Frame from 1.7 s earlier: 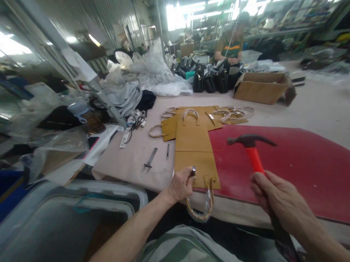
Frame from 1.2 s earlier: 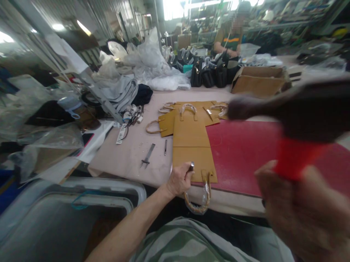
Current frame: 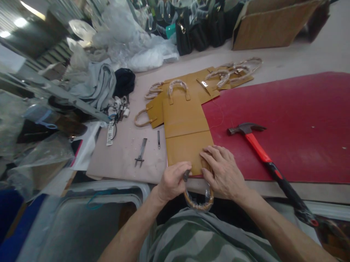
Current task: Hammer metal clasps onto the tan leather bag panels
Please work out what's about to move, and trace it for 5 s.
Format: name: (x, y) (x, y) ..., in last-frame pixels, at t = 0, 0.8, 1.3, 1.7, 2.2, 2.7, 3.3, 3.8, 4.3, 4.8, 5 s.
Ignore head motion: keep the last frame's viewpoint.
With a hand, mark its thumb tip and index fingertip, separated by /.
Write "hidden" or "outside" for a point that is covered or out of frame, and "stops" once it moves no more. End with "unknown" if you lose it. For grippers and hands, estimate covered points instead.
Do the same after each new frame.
claw hammer with red and black handle: (267, 162) (267, 162) (267, 162) (267, 162) (267, 162) (267, 162) (264, 157) (292, 158) (271, 155) (260, 154) (261, 161)
flat metal chisel punch: (186, 175) (185, 161) (186, 160) (182, 159) (184, 160) (187, 161) (191, 161) (194, 157) (193, 160) stops
left hand: (187, 171)/(192, 168) (190, 162)/(193, 161) (191, 162)/(195, 161) (187, 161)/(190, 160) (189, 162)/(192, 160) (190, 164)/(195, 162) (193, 165)/(196, 163) (193, 165)/(197, 162) stops
right hand: (205, 167)/(201, 155) (205, 167)/(200, 155) (205, 167)/(201, 155) (204, 167)/(201, 155) (204, 166)/(201, 155) (205, 167)/(200, 155) (264, 164)/(266, 164) (266, 173)/(272, 186) unknown

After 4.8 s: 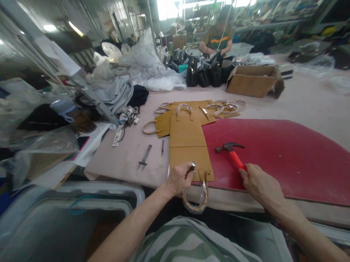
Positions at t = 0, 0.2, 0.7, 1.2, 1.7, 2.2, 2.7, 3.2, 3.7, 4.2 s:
claw hammer with red and black handle: (243, 170) (244, 176) (244, 176) (244, 176) (244, 176) (244, 176) (244, 176) (243, 174) (243, 169) (227, 186)
flat metal chisel punch: (192, 167) (191, 167) (158, 148) (157, 151) (157, 154) (156, 156) stops
thin round hole punch: (162, 148) (162, 148) (162, 148) (164, 147) (164, 150) (184, 162) (186, 165) (191, 168) (191, 166) (191, 169)
left hand: (193, 173)/(195, 171) (194, 171)/(195, 170) (160, 154)/(159, 157) (165, 144)/(163, 146) (166, 144)/(166, 148) (188, 161)/(184, 161) (188, 166)/(189, 166) (191, 171)/(194, 170) stops
right hand: (240, 168)/(242, 174) (209, 172)/(209, 162) (197, 178)/(196, 165) unknown

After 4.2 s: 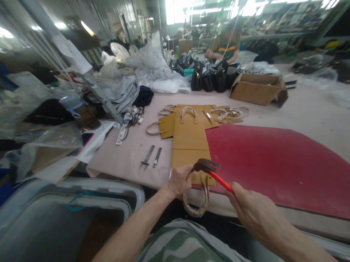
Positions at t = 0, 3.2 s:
claw hammer with red and black handle: (230, 189) (254, 175)
thin round hole punch: (193, 170) (170, 152)
left hand: (192, 171)/(195, 172) (144, 157)/(145, 156)
right hand: (231, 189)/(238, 198) (219, 172)/(216, 167)

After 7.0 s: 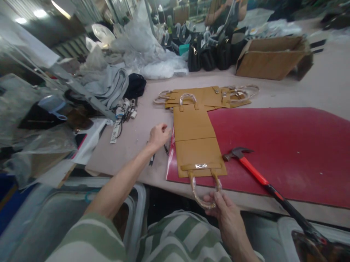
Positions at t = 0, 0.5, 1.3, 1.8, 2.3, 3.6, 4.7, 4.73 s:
two-pronged metal punch: (145, 151) (145, 151) (144, 151) (157, 153) (167, 160) (170, 157) (173, 168) (174, 168)
left hand: (169, 130)/(168, 127) (137, 149)/(137, 151) (145, 159)/(142, 158) (167, 160)/(167, 157) (175, 166)/(176, 163) (178, 166)/(178, 162) (178, 171)/(180, 168) (178, 171)/(180, 167)

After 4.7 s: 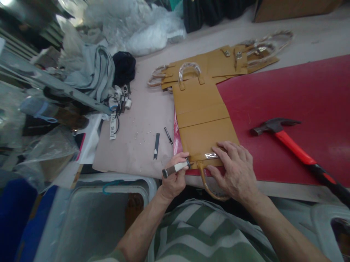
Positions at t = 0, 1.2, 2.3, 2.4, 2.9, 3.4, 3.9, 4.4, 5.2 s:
tan leather bag panel with metal clasp: (203, 122) (203, 122) (203, 122) (203, 122) (203, 122) (206, 128) (210, 135) (211, 140) (207, 136)
two-pronged metal punch: (177, 168) (176, 169) (177, 174) (171, 167) (166, 160) (166, 157) (179, 157) (178, 156) (170, 159)
left hand: (185, 166)/(187, 162) (184, 166)/(186, 162) (184, 168)/(184, 161) (179, 165)/(179, 159) (176, 160)/(177, 157) (175, 160)/(177, 157) (188, 161)/(190, 159) (188, 159)/(189, 157) (178, 164)/(181, 161)
right hand: (210, 164)/(213, 149) (213, 164)/(218, 150) (208, 157)/(203, 157) (207, 157)/(204, 157) (208, 158)/(203, 155) (215, 167)/(209, 166) (275, 192)/(270, 193) (207, 194)/(205, 192) (197, 182)/(195, 177)

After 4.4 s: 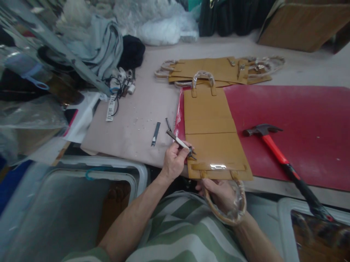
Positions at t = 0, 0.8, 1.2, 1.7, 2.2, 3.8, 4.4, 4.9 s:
claw hammer with red and black handle: (284, 164) (284, 164) (284, 164) (284, 164) (284, 164) (284, 164) (278, 161) (333, 157)
tan leather bag panel with metal clasp: (211, 133) (209, 129) (209, 129) (209, 129) (209, 130) (210, 121) stops
two-pronged metal punch: (180, 143) (173, 144) (173, 148) (173, 148) (179, 147) (194, 147) (195, 146) (196, 144)
left hand: (190, 146)/(189, 146) (181, 148)/(183, 147) (182, 153)/(183, 152) (182, 154)/(184, 152) (187, 154)/(188, 152) (195, 153)/(199, 150) stops
right hand: (203, 178)/(199, 178) (195, 167)/(192, 164) (194, 166)/(191, 165) (195, 165)/(191, 163) (193, 171)/(191, 173) (204, 181)/(201, 178) (281, 164)/(295, 174) (319, 171)/(302, 180)

